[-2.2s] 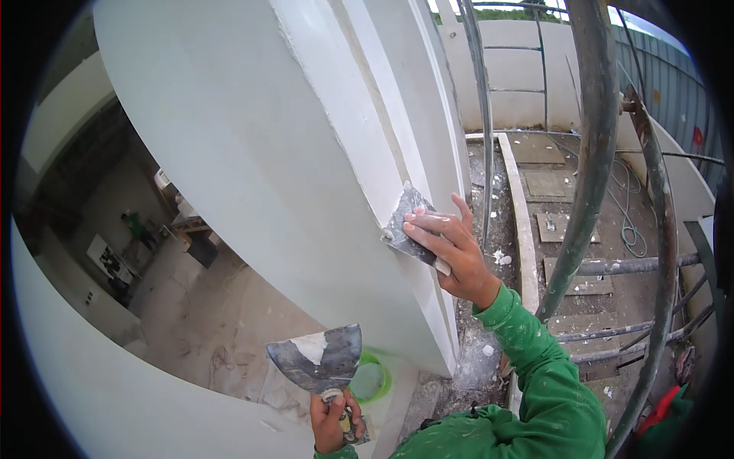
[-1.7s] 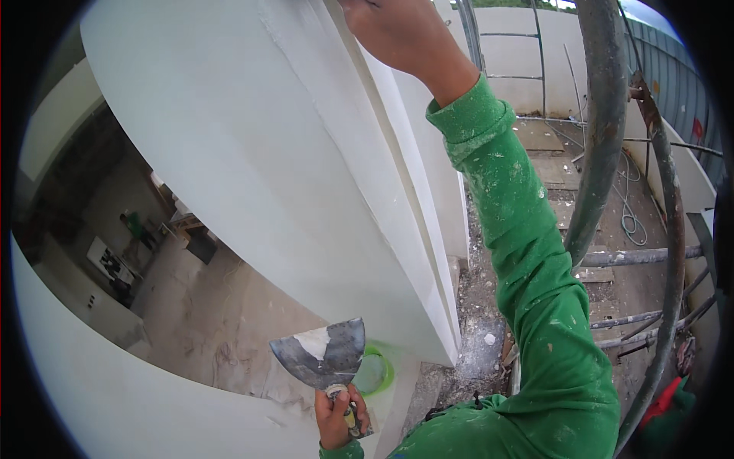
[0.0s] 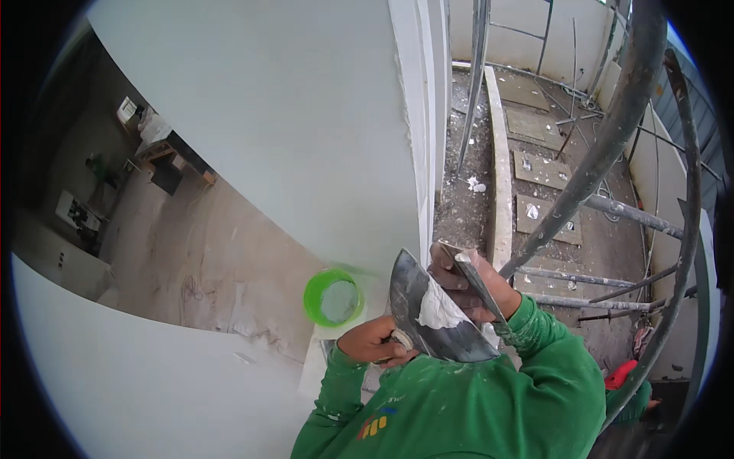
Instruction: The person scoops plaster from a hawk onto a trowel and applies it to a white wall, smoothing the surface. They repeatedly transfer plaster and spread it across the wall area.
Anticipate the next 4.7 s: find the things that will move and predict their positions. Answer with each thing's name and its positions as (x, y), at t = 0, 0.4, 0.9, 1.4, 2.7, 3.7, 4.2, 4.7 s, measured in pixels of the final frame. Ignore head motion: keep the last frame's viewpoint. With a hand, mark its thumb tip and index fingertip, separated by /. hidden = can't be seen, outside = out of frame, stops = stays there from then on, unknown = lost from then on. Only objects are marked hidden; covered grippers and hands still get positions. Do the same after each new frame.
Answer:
wide putty knife with rounded blade: (431, 318) (340, 296) (343, 296) (337, 294) (338, 293) (381, 292) (362, 300) (382, 298)
small rectangular metal scraper: (470, 278) (491, 157) hidden (440, 194) (432, 229) hidden (423, 108) (452, 245)
left hand: (401, 351)/(412, 345) (337, 338)/(347, 317) (346, 339)/(352, 316) (344, 335)/(344, 305) (342, 327)/(339, 295) (375, 336)/(385, 299) (360, 338)/(364, 302) (377, 335)/(387, 303)
right hand: (479, 257)/(439, 253) (500, 167)/(510, 133) unknown

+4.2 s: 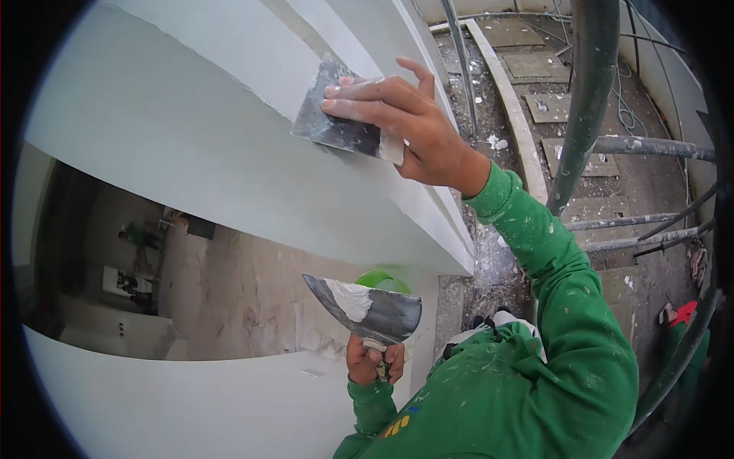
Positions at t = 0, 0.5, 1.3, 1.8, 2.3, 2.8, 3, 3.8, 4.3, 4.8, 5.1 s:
wide putty knife with rounded blade: (369, 314) (389, 308) (375, 300) (365, 307) (374, 300) (389, 285) (417, 297) (418, 290) (300, 293) (313, 282) (316, 290)
small rectangular metal scraper: (344, 115) (458, 230) hidden (269, 57) (449, 235) (494, 238) (463, 291) (499, 239) (456, 236) hidden hidden
left hand: (371, 353)/(374, 315) (388, 347)/(397, 311) (371, 342)/(383, 302) (366, 343)/(369, 307) (371, 341)/(379, 304) (399, 326)/(399, 291) (400, 311)/(410, 288) (410, 334)/(418, 336) (341, 333)/(333, 318) (342, 323)/(341, 321) (348, 326)/(346, 326)
right hand: (383, 128)/(334, 117) (464, 247)/(452, 228) unknown

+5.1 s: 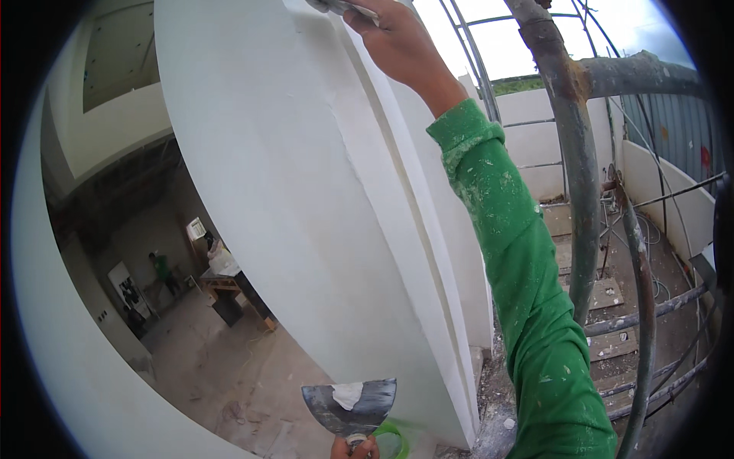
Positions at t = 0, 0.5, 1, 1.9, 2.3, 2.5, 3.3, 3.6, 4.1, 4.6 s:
wide putty knife with rounded blade: (352, 410) (352, 407) (351, 410) (410, 408) (326, 402) (346, 405) (345, 399) (354, 390) stops
small rectangular metal scraper: (342, 7) (378, 72) (356, 164) (471, 390) (497, 240) (423, 60) (358, 87) (331, 100) (333, 118) (335, 135)
left hand: (367, 443)/(364, 444) (362, 440)/(364, 442) (363, 441)/(364, 445) (412, 451)/(414, 446) (347, 443)/(340, 424) (357, 444)/(355, 441) (361, 433)/(361, 428) (365, 427)/(367, 421) (367, 427)/(369, 429) (362, 427)/(364, 427)
right hand: (361, 24)/outside (394, 93)/(358, 58) (410, 193)/(350, 153) (473, 411)/(457, 406) (502, 258)/(498, 228) (433, 74)/(434, 56) outside (377, 131)/(329, 92) outside (390, 160)/(333, 123)

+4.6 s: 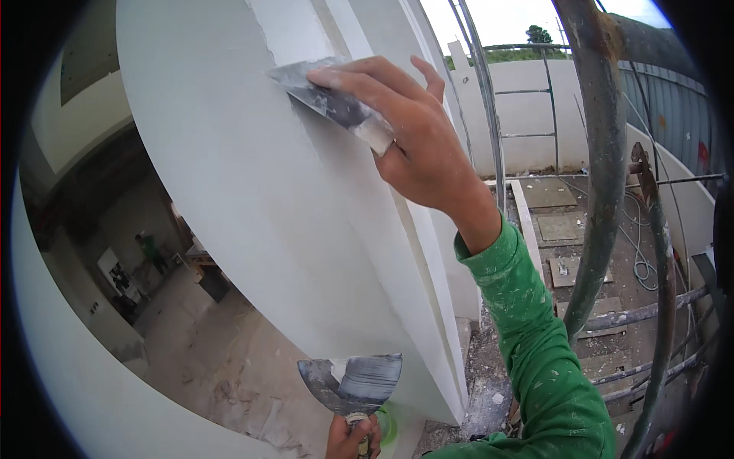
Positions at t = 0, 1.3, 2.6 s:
wide putty knife with rounded blade: (352, 386) (410, 433) (328, 395)
small rectangular metal scraper: (329, 99) (459, 425) outside
left hand: (364, 419)/(365, 419) (400, 436)/(407, 426) (342, 412)/(338, 405)
right hand: (397, 129)/(326, 83) (467, 415)/(453, 400) outside

